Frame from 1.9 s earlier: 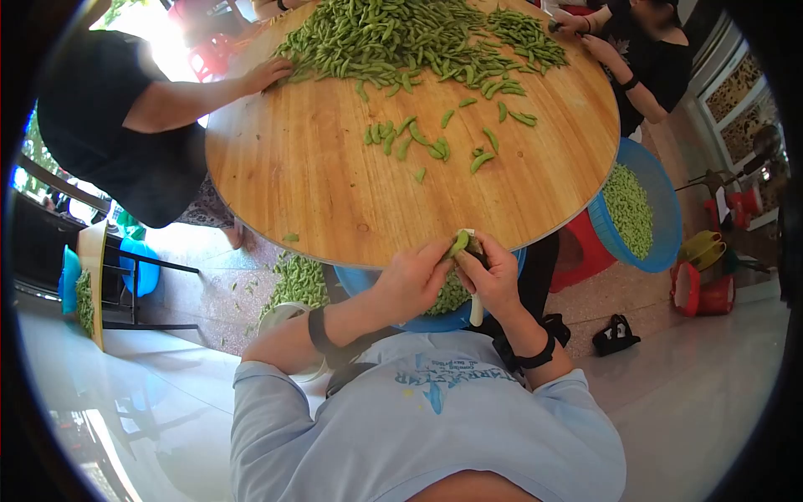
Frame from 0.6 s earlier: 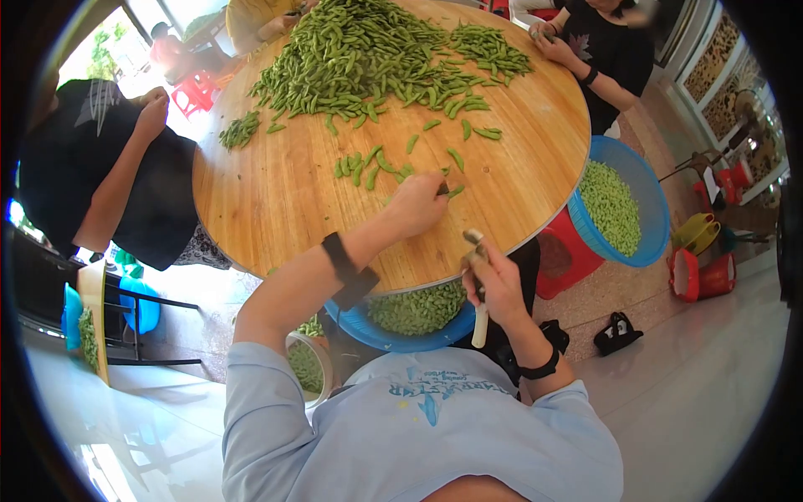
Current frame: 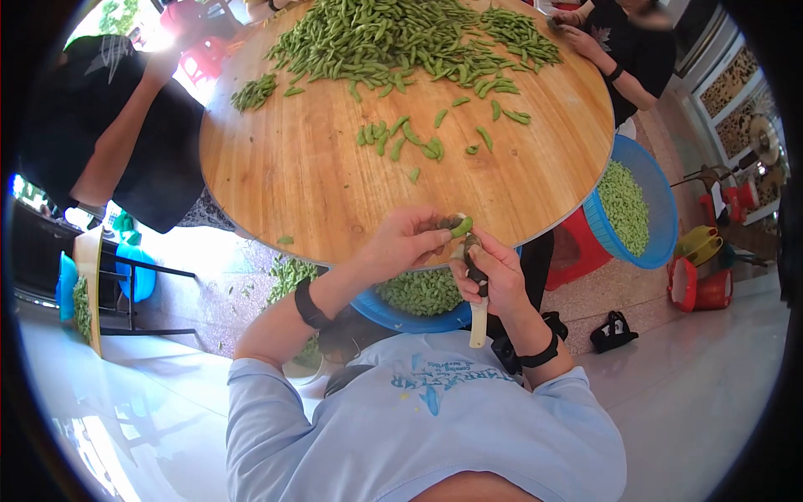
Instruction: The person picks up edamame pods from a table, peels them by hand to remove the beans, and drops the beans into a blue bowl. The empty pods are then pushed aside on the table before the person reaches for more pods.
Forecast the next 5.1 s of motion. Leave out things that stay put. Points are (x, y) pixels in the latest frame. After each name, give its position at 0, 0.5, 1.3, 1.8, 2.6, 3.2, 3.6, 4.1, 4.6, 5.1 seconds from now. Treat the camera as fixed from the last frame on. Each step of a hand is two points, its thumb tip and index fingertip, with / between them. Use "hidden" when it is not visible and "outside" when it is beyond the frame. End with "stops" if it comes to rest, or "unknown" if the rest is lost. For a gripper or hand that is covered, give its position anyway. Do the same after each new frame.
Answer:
small knife with cream handle: (479, 305) (475, 310) (469, 314) (469, 276) (476, 273) (472, 287) (471, 291) (469, 298) (475, 282) (465, 293)
green edamame pod: (462, 228) (453, 238) (452, 237) (449, 257) (453, 279) (460, 283) (420, 295) hidden hidden hidden
green edamame pod: (379, 129) (379, 129) (379, 129) (379, 129) (379, 129) (379, 129) (379, 129) (379, 129) (397, 148) (441, 223)
left hand: (448, 235)/(450, 234) (435, 237)/(443, 232) (436, 242)/(442, 238) (441, 275)/(441, 266) (398, 265)/(415, 245) (413, 279)/(419, 272) (414, 298)/(424, 295) (351, 236)/(356, 225) (396, 159)/(400, 144) (429, 232)/(433, 224)
right hand: (478, 249)/(458, 224) (469, 250)/(446, 230) (467, 248)/(450, 238) (456, 263)/(459, 238) (473, 274)/(472, 260) (465, 292)/(463, 281) (431, 298)/(435, 289) (444, 254)/(434, 243) (466, 230)/(448, 214) (459, 243)/(438, 217)

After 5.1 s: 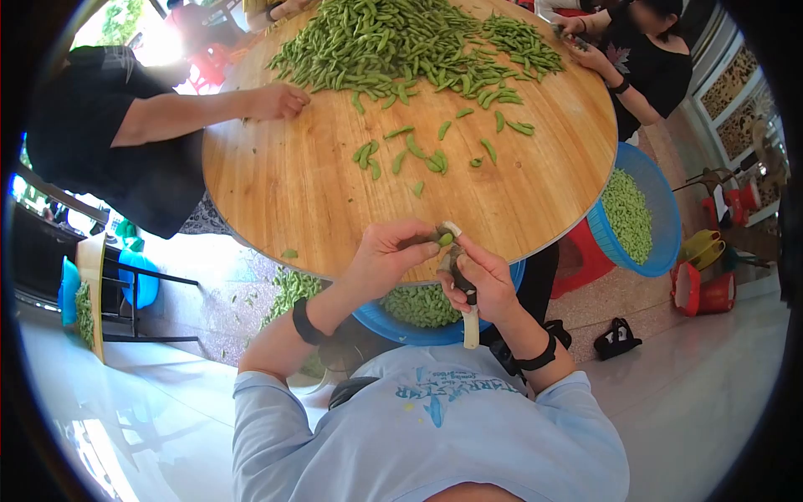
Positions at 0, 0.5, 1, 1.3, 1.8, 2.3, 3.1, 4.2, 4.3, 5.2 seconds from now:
small knife with cream handle: (469, 309) (466, 313) (472, 310) (482, 317) (482, 330) (481, 318) (480, 302) (487, 310) (483, 313) (479, 334)
green edamame pod: (445, 238) (441, 245) (448, 253) (455, 254) (454, 269) (451, 288) hidden hidden hidden hidden
green edamame pod: (399, 162) (399, 162) (399, 162) (399, 162) (399, 162) (399, 162) (399, 162) (443, 185) (465, 231) (460, 266)
left hand: (434, 249)/(438, 241) (429, 253)/(436, 242) (433, 258)/(439, 247) (446, 262)/(456, 252) (451, 278)/(451, 268) (445, 287)/(456, 282) (416, 319)/(423, 308) (436, 203)/(435, 199) (447, 239)/(447, 237) (441, 270)/(447, 268)
right hand: (464, 259)/(443, 233) (456, 265)/(439, 236) (462, 268)/(447, 244) (473, 266)/(453, 248) (472, 279)/(452, 263) (462, 302)/(457, 280) (468, 302)/(468, 287) (490, 265)/(477, 235) (483, 262)/(468, 233) (476, 273)/(452, 263)

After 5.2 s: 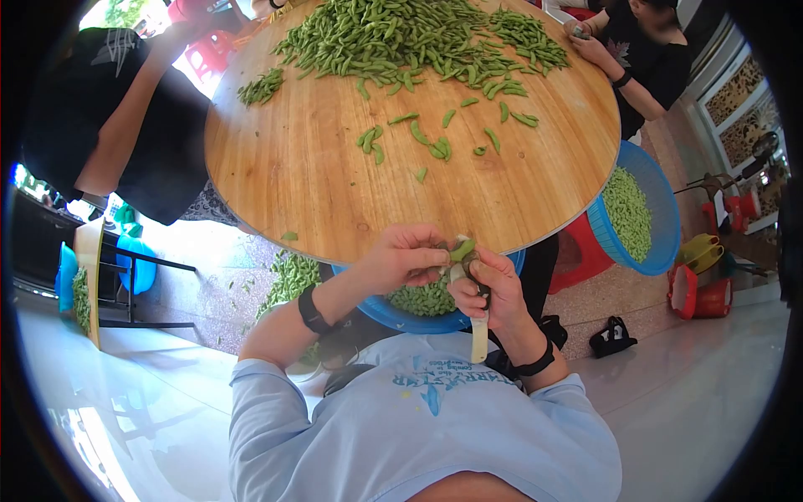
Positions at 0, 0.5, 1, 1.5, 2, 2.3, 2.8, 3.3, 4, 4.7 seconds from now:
small knife with cream handle: (479, 320) (475, 319) (479, 271) (518, 303) (474, 280) (481, 295) (479, 308) (485, 317) (476, 301) (512, 299)
green edamame pod: (369, 141) (369, 141) (369, 141) (369, 141) (367, 134) (444, 196) (461, 234) (462, 240) (460, 241) hidden
left hand: (443, 254)/(449, 253) (449, 254)/(446, 241) (448, 268)/(447, 258) (332, 310)/(333, 301) (361, 139)/(372, 128) (434, 210)/(436, 203) (445, 242)/(449, 236) (444, 248)/(455, 253) (444, 248)/(446, 240) (327, 285)/(331, 282)
right hand: (478, 259)/(454, 247) (473, 254)/(455, 243) (462, 261)/(471, 231) (460, 293)/(463, 284) (459, 284)/(458, 261) (479, 244)/(461, 219) (476, 254)/(453, 233) (480, 251)/(462, 240) (464, 252)/(465, 232) (452, 289)/(453, 277)

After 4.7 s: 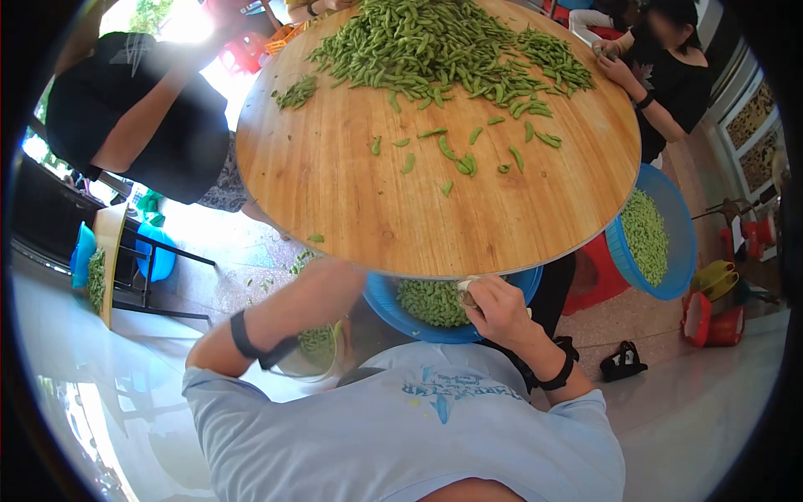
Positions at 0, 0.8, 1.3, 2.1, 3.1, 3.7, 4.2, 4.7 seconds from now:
small knife with cream handle: (526, 312) (486, 313) (486, 315) (501, 296) (484, 309) (475, 320) stops
green edamame pod: (376, 146) (478, 245) (470, 254) hidden hidden hidden hidden hidden
green edamame pod: (408, 163) (408, 163) (408, 163) (408, 163) (460, 220) (468, 244) (469, 247) (468, 257)
left hand: (349, 287)/(353, 285) (458, 256)/(460, 251) (453, 259)/(461, 252) (360, 310)/(355, 307) (456, 222)/(451, 215) (459, 247)/(452, 237) (455, 258)/(460, 256) (450, 261)/(455, 257)
right hand: (470, 299)/(471, 287) (482, 265)/(466, 240) (476, 273)/(463, 251) (482, 293)/(483, 275) (484, 250)/(466, 238) (478, 259)/(458, 254) (477, 265)/(457, 252) (472, 274)/(458, 253)

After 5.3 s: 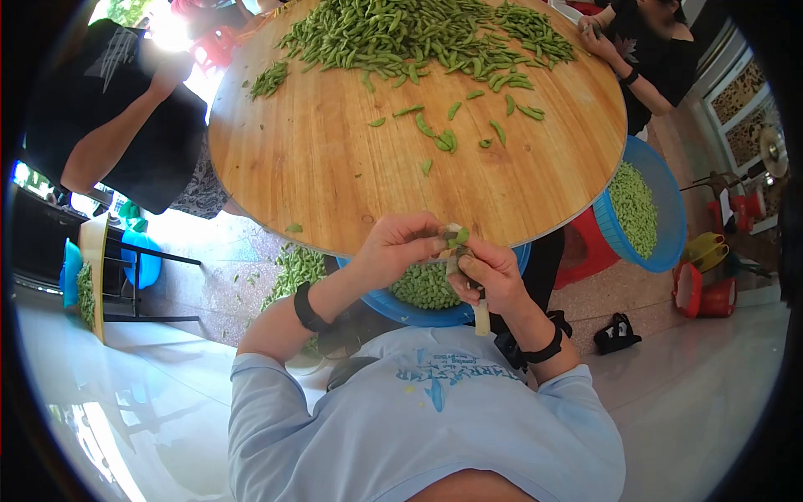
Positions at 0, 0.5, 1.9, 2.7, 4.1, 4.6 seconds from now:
small knife with cream handle: (481, 302) (480, 303) (491, 283) (468, 293) (464, 272) (467, 284)
green edamame pod: (459, 237) (457, 255) hidden hidden hidden hidden
short green edamame pod: (376, 122) (376, 122) (377, 125) (446, 224) (435, 262) hidden
left hand: (440, 245)/(449, 240) (437, 249)/(441, 248) (373, 122)/(370, 117) (435, 230)/(430, 207) (428, 267)/(434, 248) (354, 277)/(350, 271)
right hand: (465, 261)/(442, 238) (460, 266)/(438, 245) (474, 243)/(465, 226) (458, 243)/(441, 219) (450, 272)/(442, 255) (453, 281)/(455, 269)

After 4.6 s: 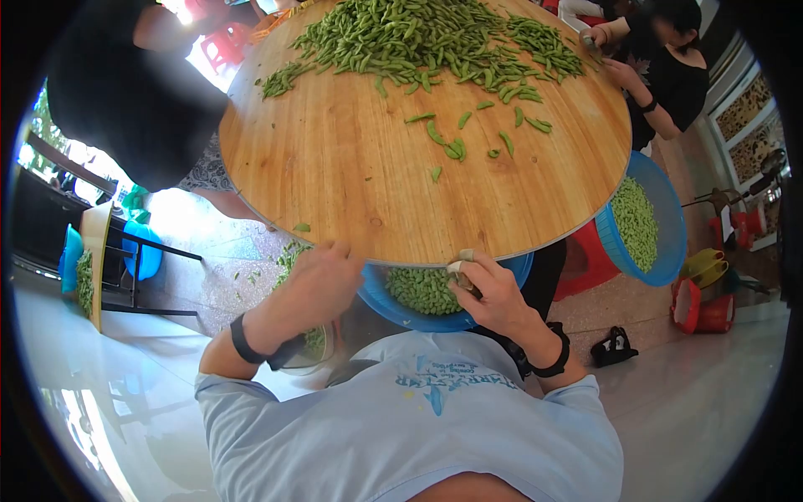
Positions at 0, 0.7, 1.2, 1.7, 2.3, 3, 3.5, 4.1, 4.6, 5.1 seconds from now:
small knife with cream handle: (472, 289) (504, 274) (499, 276) (480, 287) (479, 293) (491, 307) (488, 300) (479, 275) (477, 284) (471, 285)
green edamame pod: (435, 133) (435, 133) (447, 135) (457, 202) (466, 222) (467, 234) (473, 233) (461, 276) (456, 281) hidden
left hand: (361, 278)/(358, 271) (365, 215)/(364, 206) (444, 138)/(436, 134) (439, 208)/(443, 202) (448, 231)/(449, 219) (452, 248)/(459, 232) (458, 244)/(460, 244) (448, 282)/(454, 273) (446, 290)/(455, 276) (378, 211)/(375, 203)
right hand: (459, 286)/(461, 273) (505, 228)/(499, 209) (501, 228)/(489, 209) (482, 230)/(467, 209) (477, 242)/(462, 218) (489, 241)/(471, 237) (477, 250)/(468, 231) (473, 272)/(474, 256) (473, 287)/(472, 270) (460, 287)/(459, 272)

